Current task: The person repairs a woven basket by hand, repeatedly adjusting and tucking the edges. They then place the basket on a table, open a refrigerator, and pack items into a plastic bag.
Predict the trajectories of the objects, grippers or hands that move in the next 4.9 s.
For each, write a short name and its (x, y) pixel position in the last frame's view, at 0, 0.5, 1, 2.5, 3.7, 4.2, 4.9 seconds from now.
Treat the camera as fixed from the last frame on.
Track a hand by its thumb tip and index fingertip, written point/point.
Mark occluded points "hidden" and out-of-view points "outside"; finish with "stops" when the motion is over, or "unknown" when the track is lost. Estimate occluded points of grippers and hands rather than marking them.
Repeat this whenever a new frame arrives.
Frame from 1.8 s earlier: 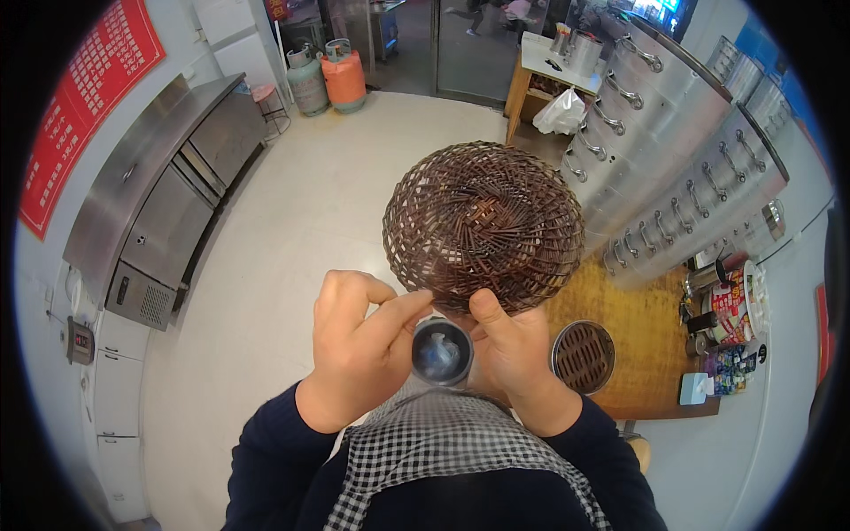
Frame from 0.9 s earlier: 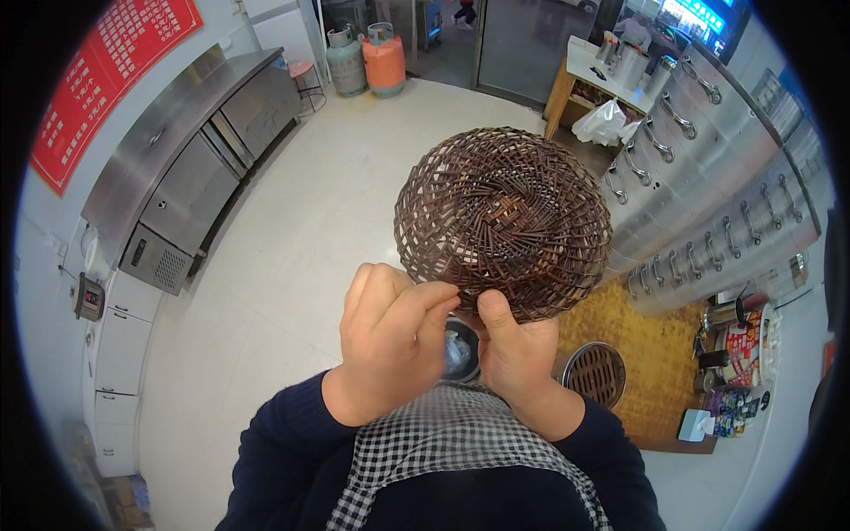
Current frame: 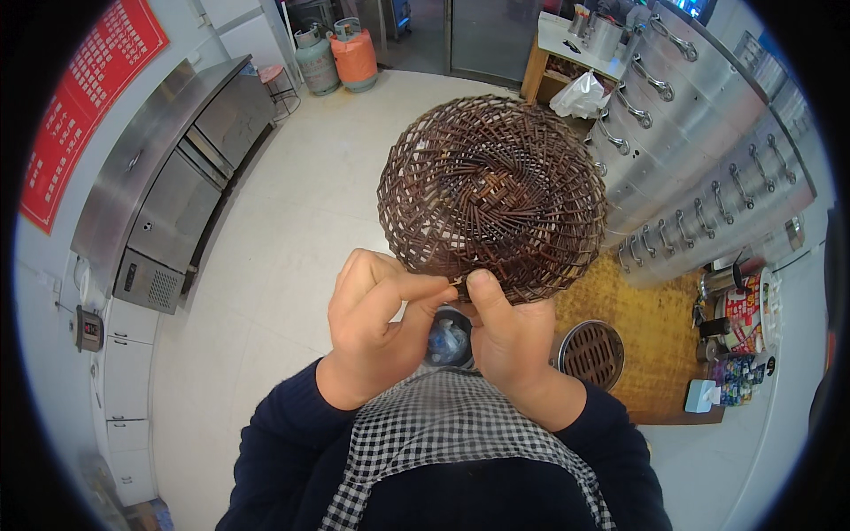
dark brown woven basket: (493, 198) (494, 202) (496, 211) (515, 222) (505, 219) (510, 210) (514, 215)
left hand: (442, 287)/(434, 283) (442, 290)/(438, 285) (441, 298)/(436, 294) (441, 302)/(433, 301) (439, 303)/(446, 295) (440, 303)/(443, 294) (443, 302)/(452, 295)
right hand: (473, 275)/(470, 247) (474, 280)/(469, 251) (480, 287)/(477, 249) (477, 301)/(476, 265) (491, 304)/(495, 263) (483, 304)/(486, 269) (484, 309)/(492, 275)

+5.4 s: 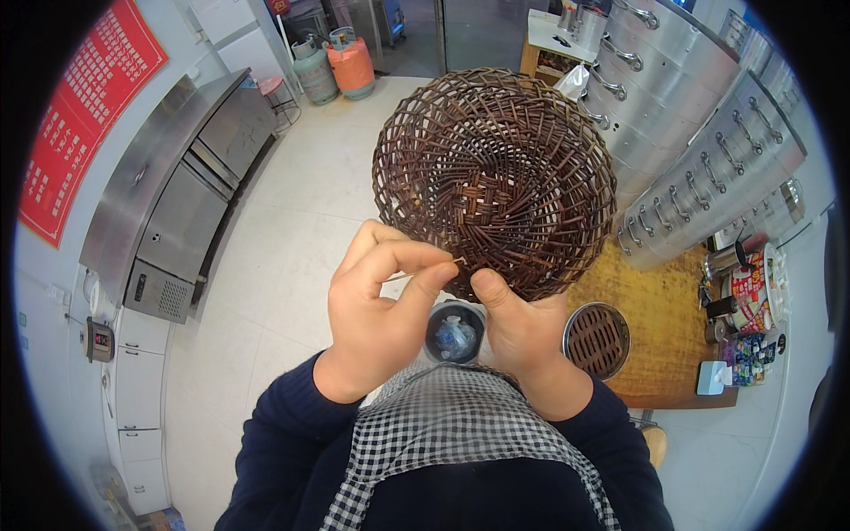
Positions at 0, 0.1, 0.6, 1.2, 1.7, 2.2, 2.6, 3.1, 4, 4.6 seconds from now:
dark brown woven basket: (493, 187) (491, 188) (488, 179) (256, 269) (346, 296) (292, 323) (286, 351) (455, 273) (522, 232) (551, 258)
thin wooden toothpick: (457, 260) (457, 262) hidden hidden hidden hidden hidden (435, 347) (483, 292) (511, 321)
left hand: (444, 270)/(439, 261) (440, 272)/(439, 263) (421, 278)/(415, 268) (332, 295)/(331, 287) (417, 373)/(402, 354) (355, 421)/(330, 389) (297, 439)/(283, 441) (425, 355)/(420, 353) (478, 300)/(470, 294) (503, 325)/(500, 322)
right hand: (479, 271)/(481, 238) (478, 275)/(482, 240) (465, 266)/(465, 245) (329, 311)/(295, 283) (307, 365)/(292, 339) (297, 370)/(292, 349) (321, 396)/(312, 365) (459, 346)/(451, 319) (504, 299)/(504, 276) (532, 326)/(533, 302)

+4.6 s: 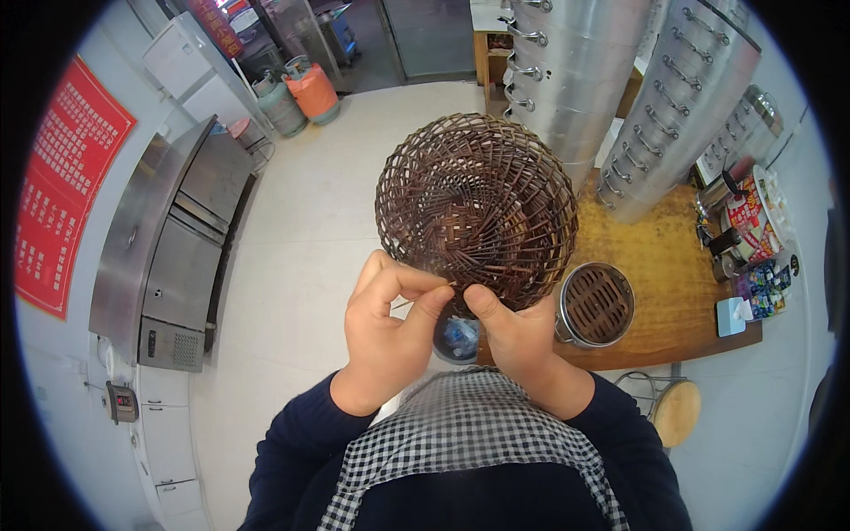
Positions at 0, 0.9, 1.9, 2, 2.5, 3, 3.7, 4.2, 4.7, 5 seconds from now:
dark brown woven basket: (475, 212) (446, 209) (458, 198) (458, 198) (461, 198) (459, 202) (457, 208) (454, 208) (433, 217) (424, 219)
thin wooden toothpick: (450, 284) (426, 280) hidden hidden (434, 268) (437, 274) (435, 278) (435, 275) (425, 281) (423, 295)
left hand: (444, 290)/(438, 287) (414, 285)/(416, 279) (421, 275)/(425, 270) (426, 274)/(425, 269) (431, 279)/(424, 273) (428, 284)/(427, 278) (428, 285)/(423, 281) (426, 283)/(427, 277) (411, 286)/(413, 283) (408, 297)/(408, 294)
right hand: (472, 285)/(470, 261) (445, 280)/(442, 258) (453, 272)/(450, 249) stops

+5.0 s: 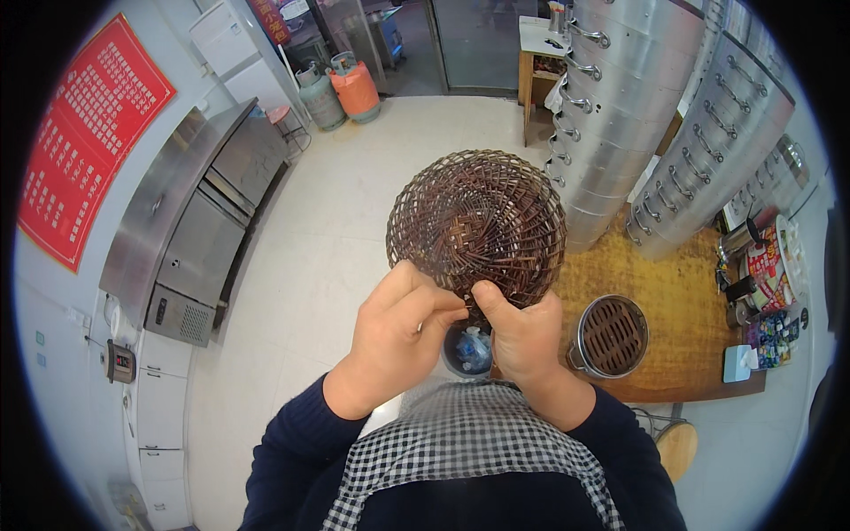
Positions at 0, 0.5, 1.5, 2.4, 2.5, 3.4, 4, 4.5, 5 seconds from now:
dark brown woven basket: (475, 232) (477, 237) (480, 245) (440, 215) (431, 220) (471, 205) (463, 215) (441, 228) (443, 241)
thin wooden toothpick: (466, 305) (464, 305) (463, 313) (366, 251) (378, 248) (470, 260) (464, 278) (438, 294) (441, 309)
left hand: (450, 306)/(453, 303) (449, 308)/(454, 307) (451, 315)/(454, 315) (367, 260)/(357, 250) (376, 259)/(368, 248) (454, 269)/(456, 262) (447, 284)/(449, 280) (423, 298)/(424, 297) (426, 313)/(428, 312)
right hand: (480, 284)/(476, 268) (479, 291)/(477, 274) (477, 301)/(476, 286) (546, 272)/(493, 219) (530, 273)/(476, 227) (497, 268)/(481, 243) (486, 280)/(474, 256) (467, 294)/(453, 269) (468, 304)/(454, 282)

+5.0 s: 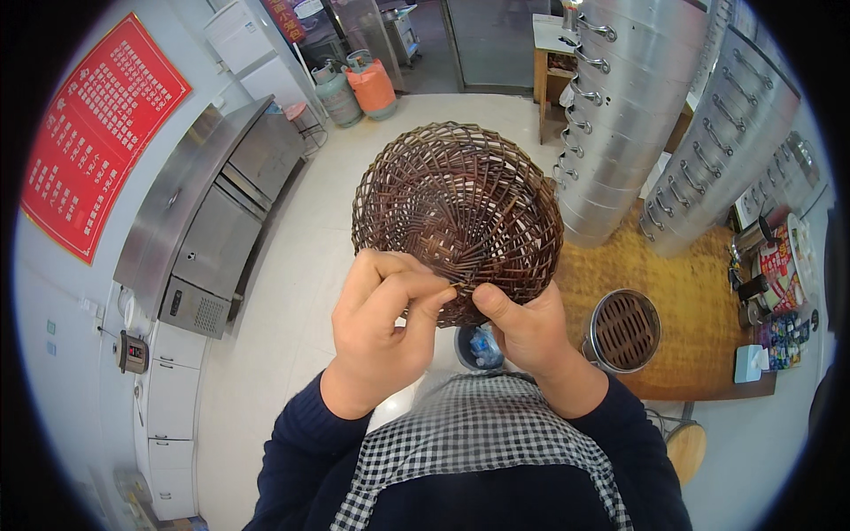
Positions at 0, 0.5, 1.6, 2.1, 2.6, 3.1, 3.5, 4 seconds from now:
dark brown woven basket: (457, 222) (462, 224) (470, 216) (468, 215) (470, 212) (472, 209) (474, 217) (479, 202)
thin wooden toothpick: (454, 285) (459, 288) (473, 292) (462, 282) (460, 287) (468, 283) (475, 280) (473, 261)
left hand: (439, 289)/(441, 287) (448, 294)/(448, 291) (461, 292)/(454, 286) (447, 286)/(448, 282) (452, 293)/(449, 287) (458, 326)/(465, 318) (459, 290)/(463, 280) (459, 271)/(466, 265)

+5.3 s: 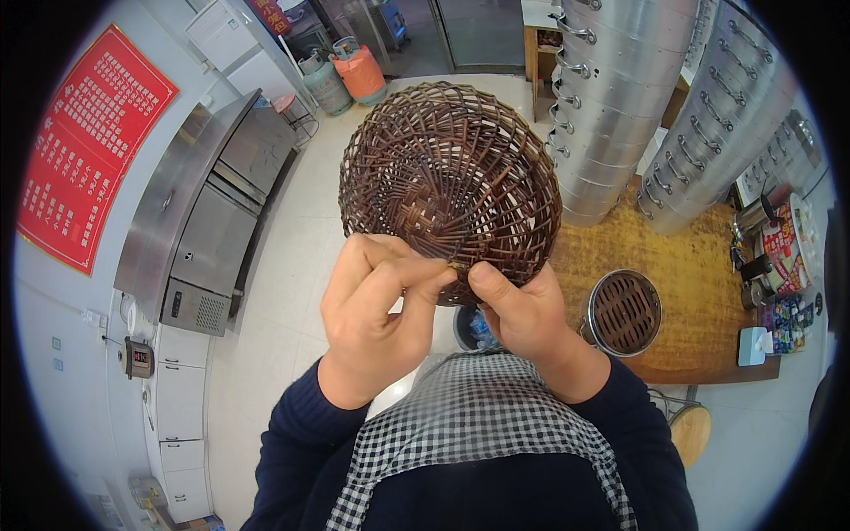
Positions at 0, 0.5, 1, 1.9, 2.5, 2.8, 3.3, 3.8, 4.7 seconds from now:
thin wooden toothpick: (452, 264) (454, 274) (449, 277) (447, 273) (445, 270) (463, 279) (457, 274) (446, 270) (447, 270)

